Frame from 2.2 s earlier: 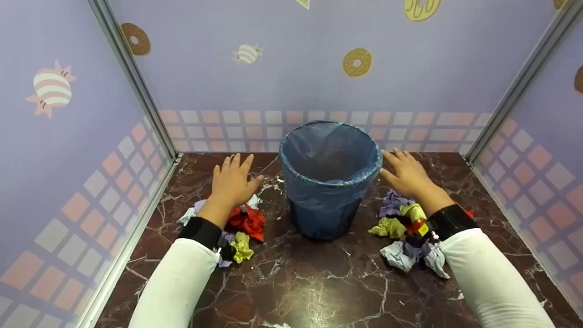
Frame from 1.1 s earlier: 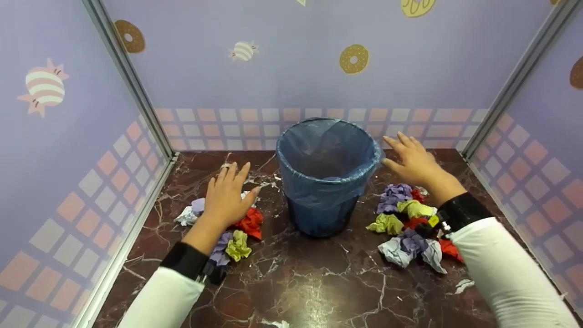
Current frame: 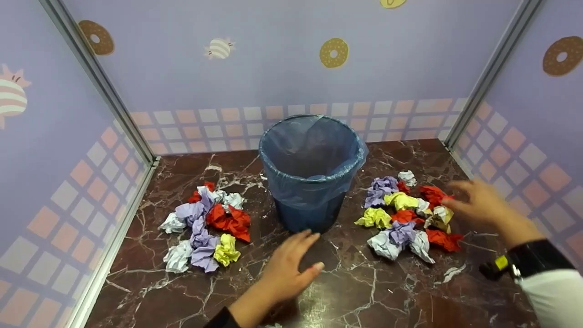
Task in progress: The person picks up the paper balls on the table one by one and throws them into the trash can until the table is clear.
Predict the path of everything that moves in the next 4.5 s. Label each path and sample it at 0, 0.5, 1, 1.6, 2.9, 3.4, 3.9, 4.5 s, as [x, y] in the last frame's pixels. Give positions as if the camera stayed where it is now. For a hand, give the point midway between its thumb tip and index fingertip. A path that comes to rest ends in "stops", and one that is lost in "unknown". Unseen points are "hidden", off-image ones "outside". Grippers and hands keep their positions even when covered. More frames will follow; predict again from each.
red paper ball: [444, 241] [444, 241] [434, 238] [439, 236] [380, 119] [315, 135] [302, 146] hidden
left hand: [316, 244] [321, 247] [318, 245] [310, 240] [254, 211] [240, 218] [236, 220] [241, 220]
right hand: [438, 188] [425, 229] [427, 237] [434, 238] [370, 125] [309, 138] [296, 148] [284, 145]

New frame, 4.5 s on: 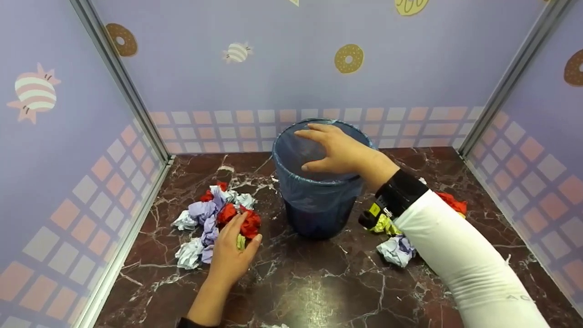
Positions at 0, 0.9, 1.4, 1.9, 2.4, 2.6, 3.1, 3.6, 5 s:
left hand: [252, 220] [299, 230] [330, 246] [340, 256] [336, 257] [336, 257] [334, 256] [334, 255] [321, 251]
right hand: [298, 147] [386, 124] [431, 171] [433, 208] [434, 218] [437, 219] [449, 221] [448, 229] [454, 229]

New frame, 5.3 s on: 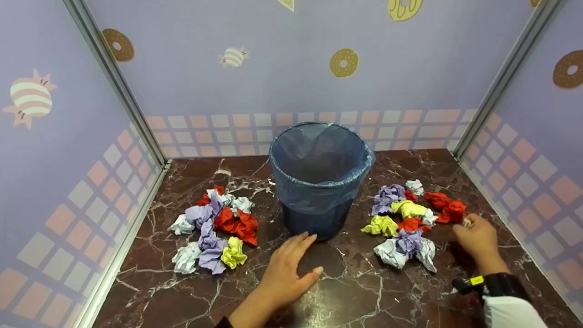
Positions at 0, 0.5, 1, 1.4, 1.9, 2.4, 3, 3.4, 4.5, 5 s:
yellow and white paper ball: [466, 221] [469, 159] [430, 108] [363, 105] [308, 135] [302, 143] [302, 140] [318, 180] stops
left hand: [316, 248] [308, 233] [277, 217] [258, 216] [238, 223] unknown
right hand: [456, 223] [454, 164] [421, 116] [357, 112] [307, 139] [300, 147] [299, 145] [287, 137] [395, 129] [437, 181]

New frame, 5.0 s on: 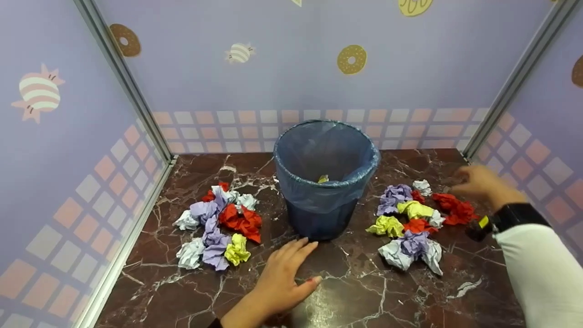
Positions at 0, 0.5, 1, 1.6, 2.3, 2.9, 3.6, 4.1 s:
red paper ball: [460, 213] [455, 218] [460, 219] [458, 221] [461, 193] [449, 123] [352, 116] [319, 135]
left hand: [316, 256] [316, 259] [317, 259] [318, 254] [305, 237] [264, 214] [237, 214] [233, 218]
right hand: [445, 181] [448, 209] [451, 219] [452, 223] [450, 198] [439, 133] [343, 122] [312, 138]

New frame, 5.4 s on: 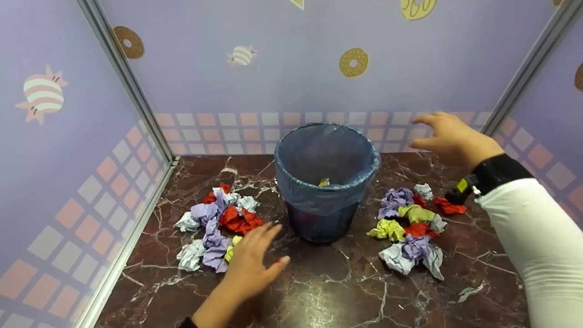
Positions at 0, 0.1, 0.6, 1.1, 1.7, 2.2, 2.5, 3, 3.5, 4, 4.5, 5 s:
red paper ball: [448, 206] [448, 206] [443, 206] [453, 213] [455, 218] [456, 218] [466, 218] [484, 179] [468, 121] [387, 96] [324, 121] [317, 138]
left hand: [282, 238] [290, 243] [312, 262] [317, 266] [316, 266] [316, 265] [313, 266] [296, 260] [273, 248] [243, 241] [219, 235] [213, 234]
right hand: [404, 131] [416, 139] [436, 191] [449, 209] [450, 217] [452, 217] [461, 216] [470, 179] [458, 126] [383, 101] [324, 125] [313, 141]

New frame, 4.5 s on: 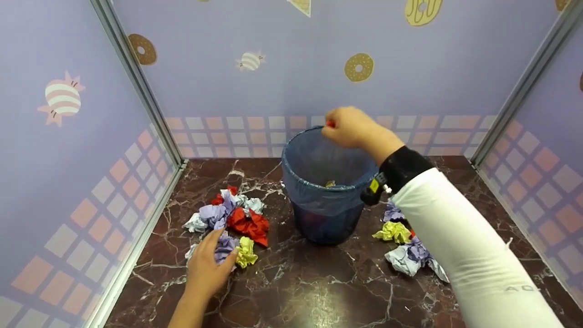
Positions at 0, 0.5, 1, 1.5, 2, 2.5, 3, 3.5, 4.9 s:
red paper ball: [331, 123] [324, 139] hidden hidden hidden hidden hidden hidden hidden
purple paper ball: [418, 251] [418, 251] [418, 251] [418, 251] [418, 251] [418, 247] [416, 248] [417, 251] [422, 147]
left hand: [227, 236] [222, 234] [231, 220] [269, 219] [308, 238] [325, 246] [325, 245] [319, 242] [273, 229]
right hand: [330, 127] [320, 143] [322, 143] [372, 156] [406, 210] [406, 242] [412, 245] [415, 243] [422, 136]

